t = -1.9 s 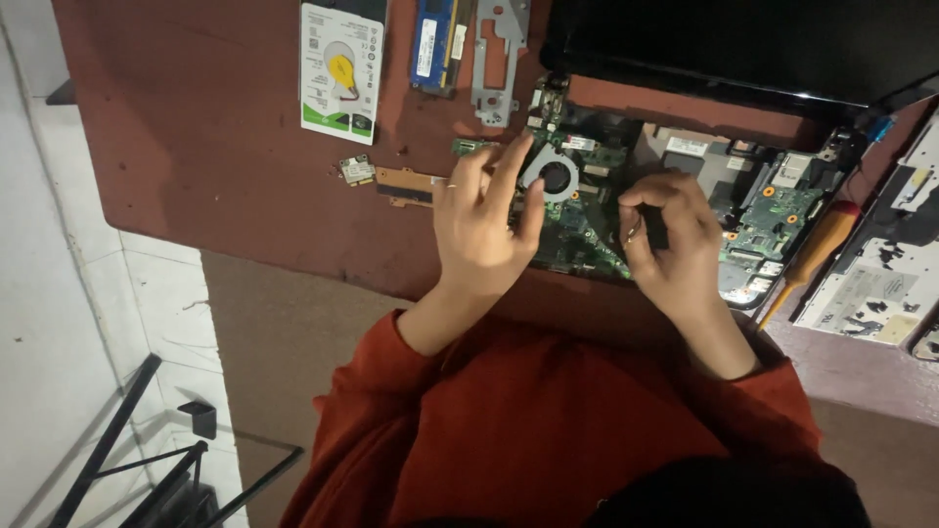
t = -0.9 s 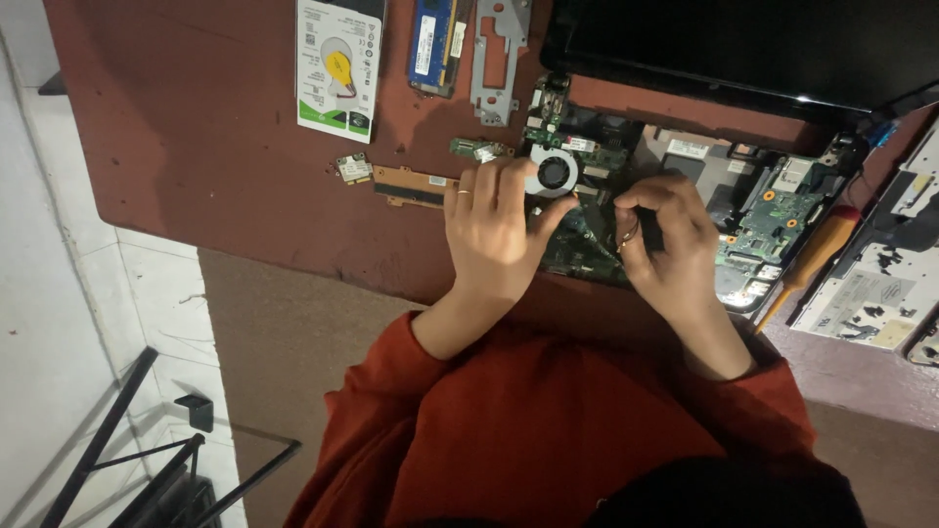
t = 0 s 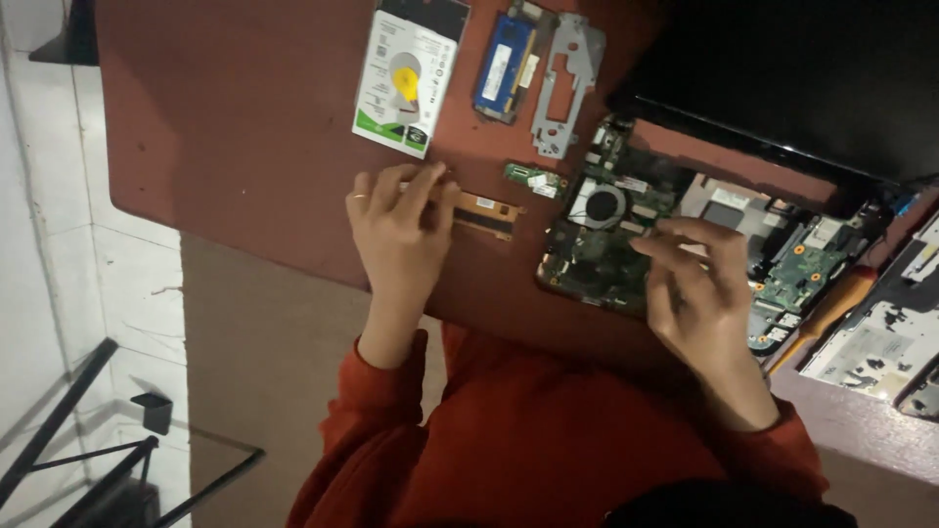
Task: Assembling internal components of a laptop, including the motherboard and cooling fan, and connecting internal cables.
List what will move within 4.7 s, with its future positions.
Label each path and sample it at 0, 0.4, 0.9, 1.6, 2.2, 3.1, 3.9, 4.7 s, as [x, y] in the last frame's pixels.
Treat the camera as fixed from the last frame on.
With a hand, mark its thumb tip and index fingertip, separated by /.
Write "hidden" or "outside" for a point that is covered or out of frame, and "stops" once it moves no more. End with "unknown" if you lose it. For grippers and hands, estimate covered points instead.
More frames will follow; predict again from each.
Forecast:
yellow screwdriver with red cap: [825, 312] [825, 312] [861, 326] outside outside [825, 382] [676, 214] [613, 229]
left hand: [449, 175]/[444, 164] [455, 180]/[448, 172] [743, 334]/[765, 325] [837, 410]/[867, 405] [768, 354]/[784, 343] [694, 332]/[667, 223] [606, 254]/[596, 205] [595, 245]/[596, 209]
right hand: [671, 250]/[639, 237] [893, 307]/[903, 285] [839, 333]/[886, 308] outside [883, 520]/outside [814, 374]/outside [676, 212]/[739, 216] [658, 237]/[628, 204]

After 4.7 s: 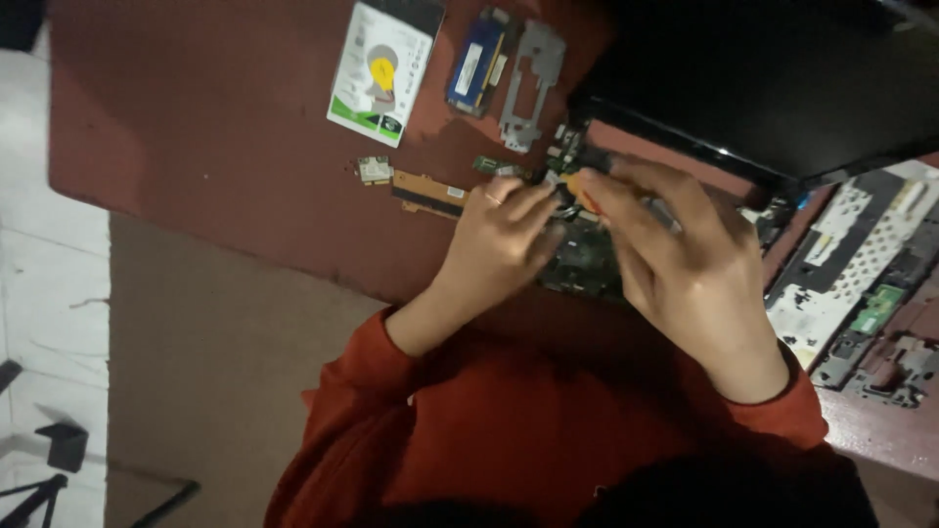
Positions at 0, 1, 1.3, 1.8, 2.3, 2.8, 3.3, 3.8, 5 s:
yellow screwdriver with red cap: [581, 191] [629, 202] [614, 217] [606, 210] [630, 196] [615, 205] [613, 198] [626, 194] [607, 192]
left hand: [556, 230]/[557, 196] [580, 203]/[595, 191] [570, 186]/[607, 168] [588, 221]/[591, 197] [597, 256]/[626, 177] [588, 191]/[606, 189] [583, 211]/[592, 198] [595, 213]/[641, 173] [579, 198]/[595, 183]
right hand: [614, 207]/[592, 172] [587, 182]/[668, 207] [634, 228]/[597, 163] [610, 263]/[600, 162] [622, 174]/[660, 197] [648, 214]/[593, 167] [581, 159]/[652, 198] [618, 182]/[642, 180] [543, 174]/[639, 129]

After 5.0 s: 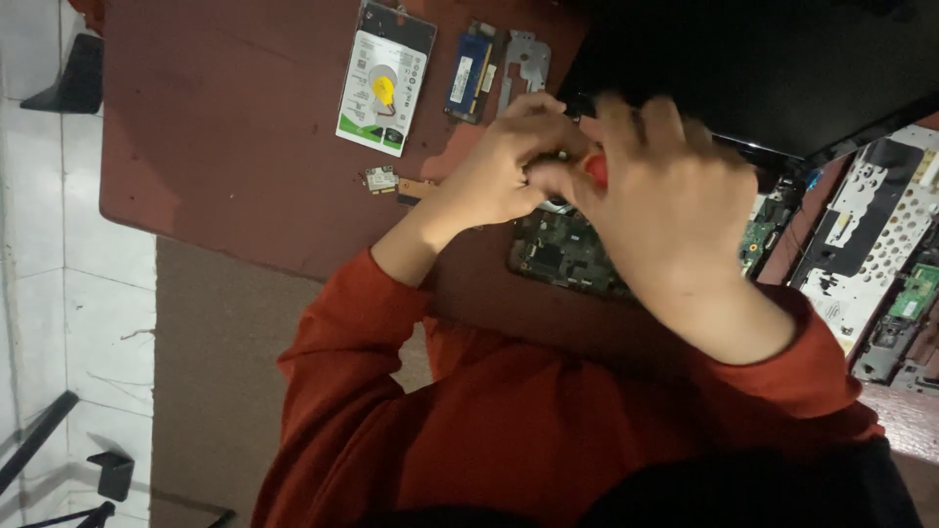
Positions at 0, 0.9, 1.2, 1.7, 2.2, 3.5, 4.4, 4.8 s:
yellow screwdriver with red cap: [594, 167] [593, 169] [591, 179] [654, 177] [643, 178] [853, 392] [768, 283] [666, 235]
left hand: [571, 180]/[586, 164] [572, 187]/[577, 167] [571, 196]/[579, 147] [401, 158]/[395, 142] [410, 141]/[402, 130] [708, 282]/[712, 289] [570, 221]/[557, 195] [556, 206]/[552, 200]
right hand: [532, 156]/[619, 102] [555, 180]/[605, 112] [578, 183]/[592, 139] [631, 184]/[632, 162] [631, 182]/[694, 159] [867, 406]/outside [756, 257]/[854, 282] [641, 222]/[703, 223]

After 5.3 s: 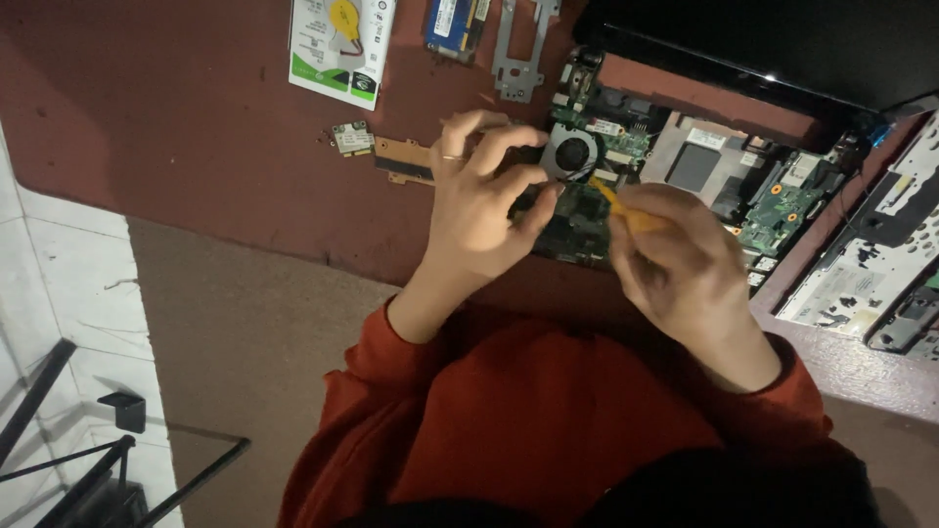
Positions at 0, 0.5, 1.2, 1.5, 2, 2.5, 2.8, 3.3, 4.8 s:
yellow screwdriver with red cap: [634, 216] [681, 230] [762, 197] [755, 199] [747, 197] [754, 196] [757, 209] [759, 221] [678, 253]
green laptop motherboard: [599, 235] [599, 235] [599, 235] [599, 235] [599, 235] [671, 213] [662, 226] [640, 231] [642, 231]
left hand: [564, 178]/[541, 188] [557, 173]/[544, 174] [560, 134]/[553, 132] [556, 143]/[537, 130] [562, 240]/[556, 198] [576, 261]/[551, 217] [563, 266]/[545, 220] [557, 269]/[547, 227] [558, 240]/[543, 207]
right hand: [615, 216]/[639, 247] [654, 219]/[717, 233] [840, 216]/[806, 213] [823, 216]/[791, 216] [809, 216]/[784, 208] [807, 217]/[788, 210] [810, 229]/[817, 208] [830, 226]/[810, 220] [667, 273]/[716, 317]

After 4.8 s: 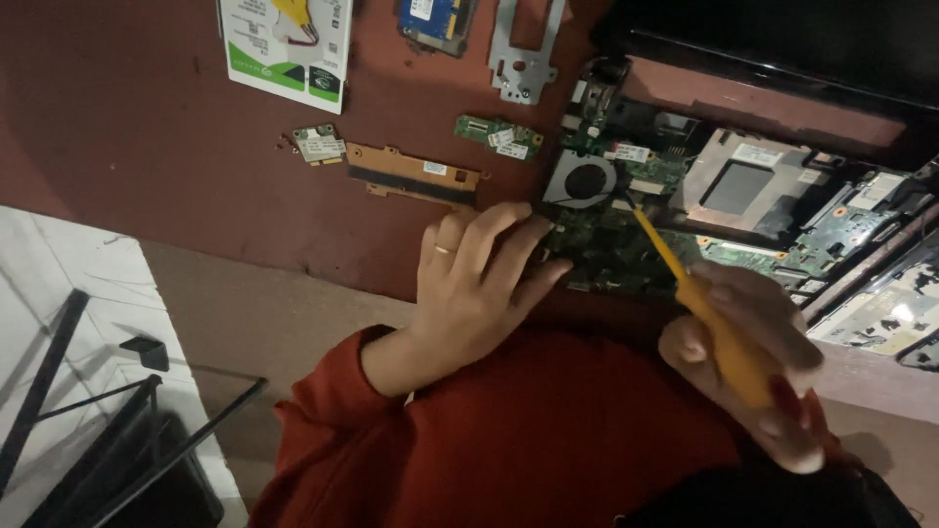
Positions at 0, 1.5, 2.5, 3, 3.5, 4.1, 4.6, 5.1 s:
yellow screwdriver with red cap: [714, 326] outside stops
green laptop motherboard: [668, 261] [696, 294] [700, 294] [722, 276] [744, 245] [742, 248] [734, 272] [731, 261]
left hand: [562, 254]/[543, 218] [554, 295]/[568, 289] [534, 284]/[551, 256] [533, 263]/[529, 237] [539, 265]/[520, 228] [534, 260]/[514, 237] [551, 242]/[551, 251] [565, 235]/[548, 240]
right hand: [696, 308]/[759, 404] [665, 321]/[685, 322] [693, 324]/[709, 307] [756, 305]/[754, 312] [843, 267]/[837, 286] [864, 260]/[850, 267] [847, 279]/[836, 299] [822, 281]/[821, 292]

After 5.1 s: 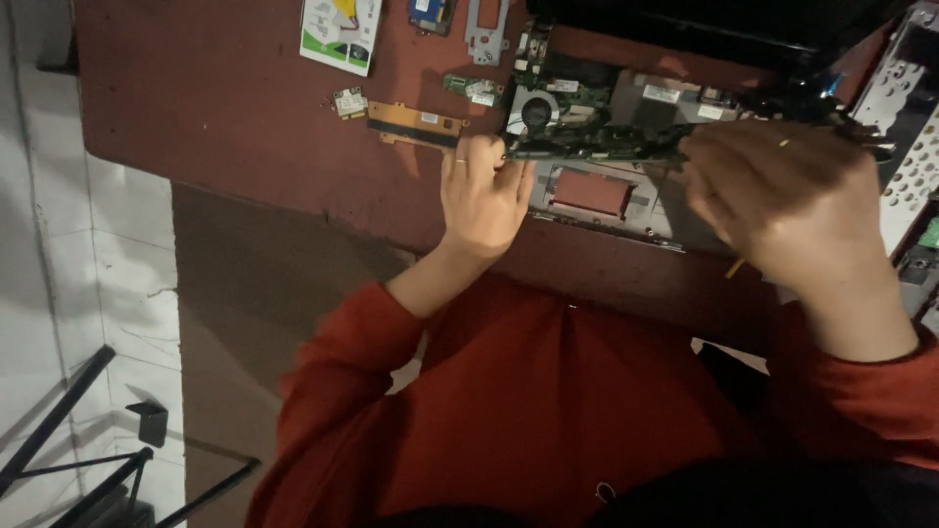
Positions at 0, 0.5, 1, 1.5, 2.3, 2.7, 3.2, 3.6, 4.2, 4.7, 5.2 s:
green laptop motherboard: [646, 147] [641, 146] [650, 188] [643, 191] [647, 194] [644, 190] stops
left hand: [527, 159]/[514, 164] [536, 157]/[525, 155] [521, 162]/[520, 160] [522, 184]/[523, 188] [525, 215]/[529, 208] [536, 196]/[540, 195] [540, 198]/[539, 196] [541, 200]/[541, 202] [550, 199]/[551, 199] [544, 200]/[545, 203] [541, 199]/[541, 205]
right hand: [706, 141]/[707, 148] [700, 148]/[695, 147] [655, 234]/[656, 222] [645, 238]/[644, 223] [695, 243]/[762, 168] [705, 164]/[793, 137] [703, 179]/[777, 163] [717, 163]/[803, 141] [723, 152]/[791, 144] [721, 149]/[767, 161] [731, 130]/[792, 91]

